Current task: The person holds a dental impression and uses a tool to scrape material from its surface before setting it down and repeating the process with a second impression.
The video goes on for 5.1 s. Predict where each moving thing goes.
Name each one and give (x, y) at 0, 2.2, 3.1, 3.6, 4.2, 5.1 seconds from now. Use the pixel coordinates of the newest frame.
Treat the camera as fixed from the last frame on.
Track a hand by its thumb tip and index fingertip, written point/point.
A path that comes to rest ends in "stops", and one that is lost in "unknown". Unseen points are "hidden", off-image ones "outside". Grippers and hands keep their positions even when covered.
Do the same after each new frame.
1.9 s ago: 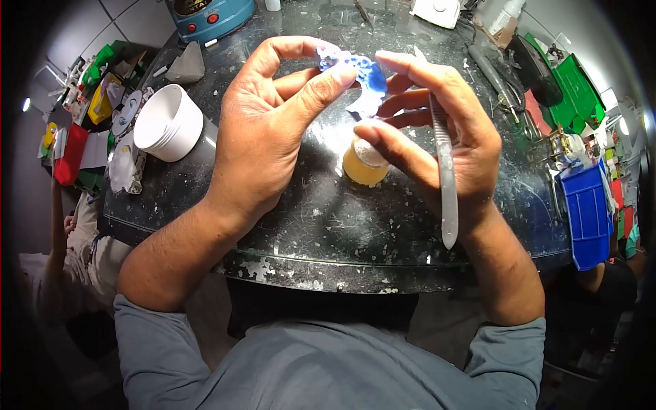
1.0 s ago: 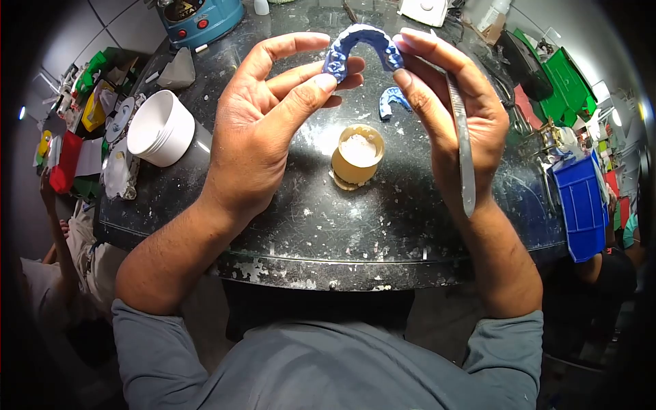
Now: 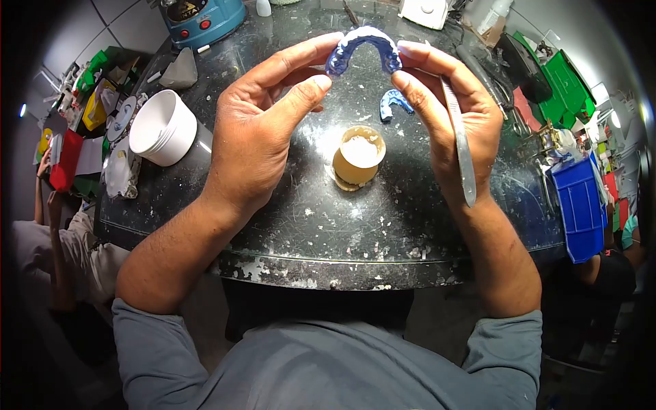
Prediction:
large blue dental arch model: (364, 38) (365, 39) (366, 38) (364, 42) (331, 65) (335, 94)
metal scalpel: (458, 128) (462, 131) (463, 130) (460, 131) (438, 111) (431, 102)
right hand: (401, 80)/(407, 47) (405, 80)/(411, 44) (403, 79)/(409, 44) (403, 78)/(403, 50) (400, 99)/(402, 95) (443, 84)/(436, 73)

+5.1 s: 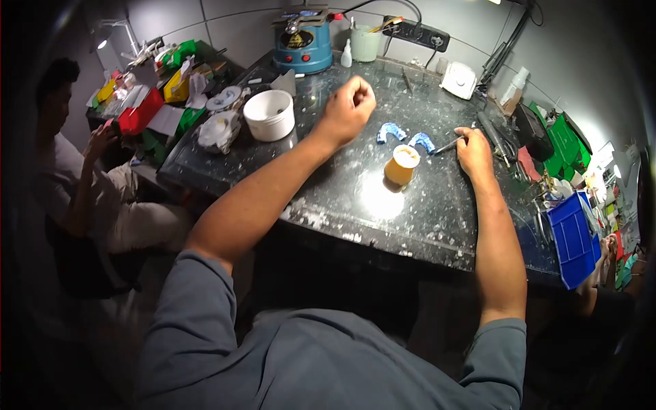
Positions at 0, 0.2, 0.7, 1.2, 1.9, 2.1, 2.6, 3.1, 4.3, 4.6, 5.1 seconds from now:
thin blue dental arch model: hidden hidden hidden hidden hidden hidden hidden (282, 4) (375, 85) stops
left hand: (371, 95)/(371, 99) (307, 71)/(314, 77) unknown
right hand: (462, 137)/(458, 129) (462, 132)/(465, 120) (435, 125)/(437, 119) unknown

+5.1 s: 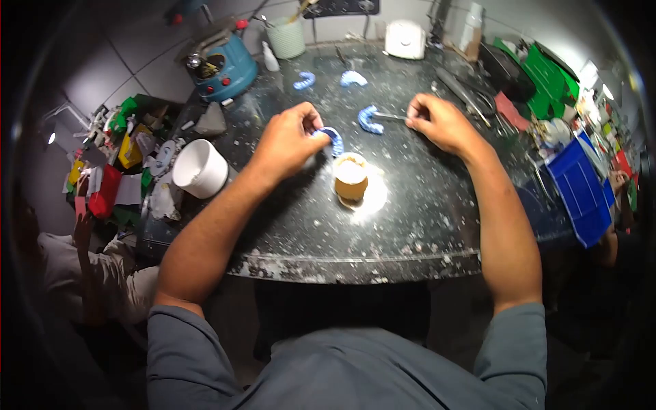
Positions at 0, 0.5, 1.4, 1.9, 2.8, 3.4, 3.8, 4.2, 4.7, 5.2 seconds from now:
large blue dental arch model: (332, 137) (312, 151) (321, 163) (325, 163) (315, 166) (316, 185) (320, 185) (310, 159) (321, 150) (324, 145)
metal scalpel: (398, 118) (399, 98) (372, 145) (372, 145) (364, 143) (355, 188) (357, 193) (355, 160) (372, 152) (374, 153)
left hand: (323, 133)/(317, 128) (291, 104)/(320, 146) (281, 107)/(335, 151) (286, 110)/(340, 148) (267, 107)/(330, 155) (313, 150)/(287, 83) (297, 131)/(276, 91) (297, 110)/(342, 141) (292, 106)/(334, 137) (309, 104)/(332, 128)
right hand: (411, 119)/(415, 112) (399, 89)/(404, 87) (351, 145)/(349, 142) (352, 144)/(349, 145) (350, 146)/(347, 138) (328, 192)/(326, 177) (330, 191)/(324, 177) (341, 158)/(338, 139) (349, 142)/(350, 129) (353, 141)/(356, 128)

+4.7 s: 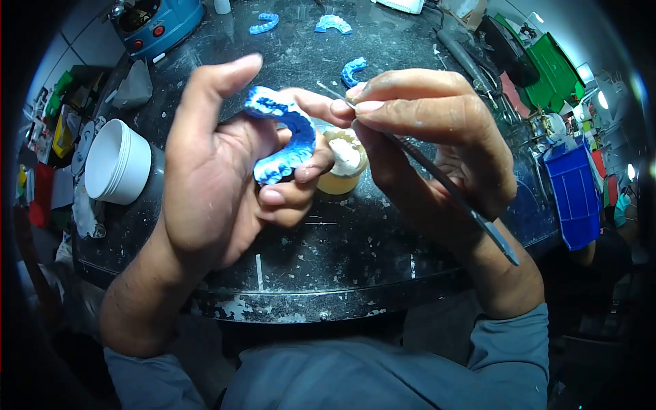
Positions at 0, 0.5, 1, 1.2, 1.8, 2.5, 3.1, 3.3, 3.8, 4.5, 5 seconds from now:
large blue dental arch model: (295, 131) (300, 123) (288, 111) (288, 118) (283, 125) (281, 135) (278, 138) (275, 138) (267, 137) (275, 135) (274, 130)
metal scalpel: (420, 162) (426, 168) (434, 172) (434, 176) (433, 174) (431, 173) (433, 175) (433, 177) (436, 178) (436, 181) (440, 182)
left hand: (245, 49)/(327, 113) (283, 43)/(319, 93) (322, 103)/(325, 82) (330, 109)/(333, 86) (345, 114)/(335, 89) (345, 125)/(340, 89) (340, 141)/(343, 109) (340, 142)/(341, 111) (336, 125)/(338, 112) (342, 124)/(350, 102) (345, 120)/(351, 103)
right hand: (360, 128)/(378, 107) (371, 128)/(395, 108) (376, 134)/(403, 119) (372, 141)/(397, 127) (371, 145)/(391, 129) (370, 137)/(395, 123) (368, 143)/(386, 122) (366, 145)/(387, 128) (370, 156)/(388, 131) (372, 139)/(389, 128) (370, 148)/(391, 128)

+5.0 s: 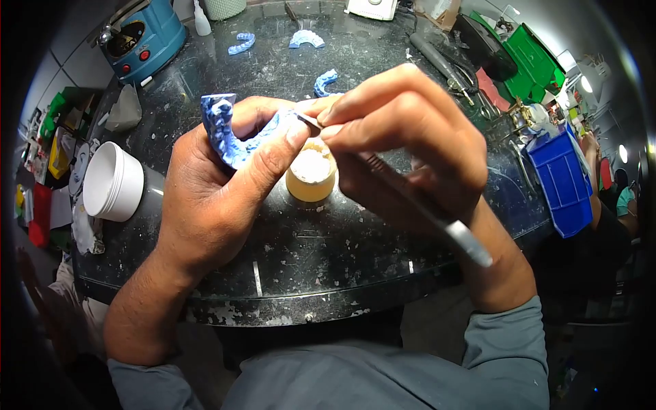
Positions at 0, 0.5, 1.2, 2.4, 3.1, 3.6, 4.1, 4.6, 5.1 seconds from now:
large blue dental arch model: (241, 147) (241, 147) (240, 145) (240, 146) (243, 147) (242, 147) (260, 140) (271, 141) (249, 133)
metal scalpel: (393, 179) (391, 172) (393, 174) (397, 178) (400, 175) (396, 181) (388, 176) (380, 185) (398, 168)
left hand: (298, 133)/(309, 116) (294, 132)/(304, 113) (300, 140)/(309, 124) (307, 140)/(311, 116) (306, 135)/(312, 118) (302, 129)/(315, 124) (200, 81)/(300, 105) (227, 89)/(301, 111) (191, 79)/(299, 97)
right hand: (325, 155)/(339, 135) (328, 142)/(335, 133) (331, 145)/(339, 138) (331, 159)/(343, 143) (331, 148)/(350, 130) (328, 153)/(343, 136) (326, 145)/(340, 133) (325, 148)/(327, 138) (339, 131)/(352, 116)

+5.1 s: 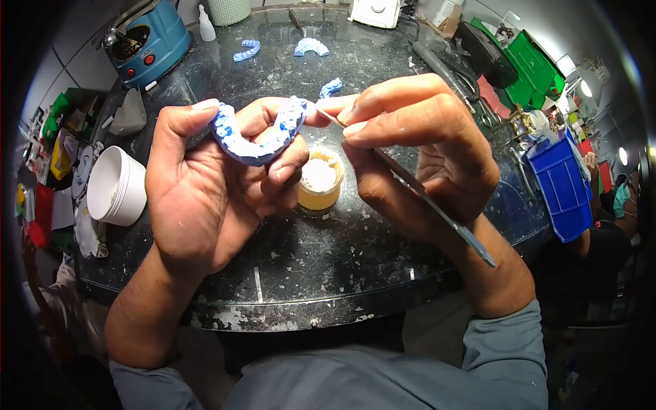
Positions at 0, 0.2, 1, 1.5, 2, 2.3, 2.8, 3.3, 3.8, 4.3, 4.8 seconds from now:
large blue dental arch model: (260, 143) (271, 146) (280, 140) (276, 141) (275, 146) (273, 149) (271, 150) (273, 153) (271, 147) (272, 150) (288, 101)
metal scalpel: (405, 179) (403, 185) (403, 190) (388, 198) (383, 196) (381, 198) (381, 198) (383, 201) (380, 204) (382, 201) (411, 176)
left hand: (203, 88)/(309, 109) (203, 96)/(309, 101) (213, 114)/(308, 85) (217, 107)/(289, 89) (228, 110)/(295, 97) (212, 109)/(295, 106) (200, 111)/(290, 112) (191, 116)/(280, 110) (211, 127)/(287, 89) (184, 137)/(292, 97) (264, 154)/(287, 63)
right hand: (347, 143)/(361, 130) (347, 153)/(354, 139) (342, 173)/(354, 147) (335, 170)/(336, 161) (332, 171)/(329, 161) (327, 168)/(329, 163) (324, 175)/(329, 169) (325, 170)/(333, 168) (324, 178)/(330, 174) (327, 172)/(331, 171) (356, 144)/(373, 128)

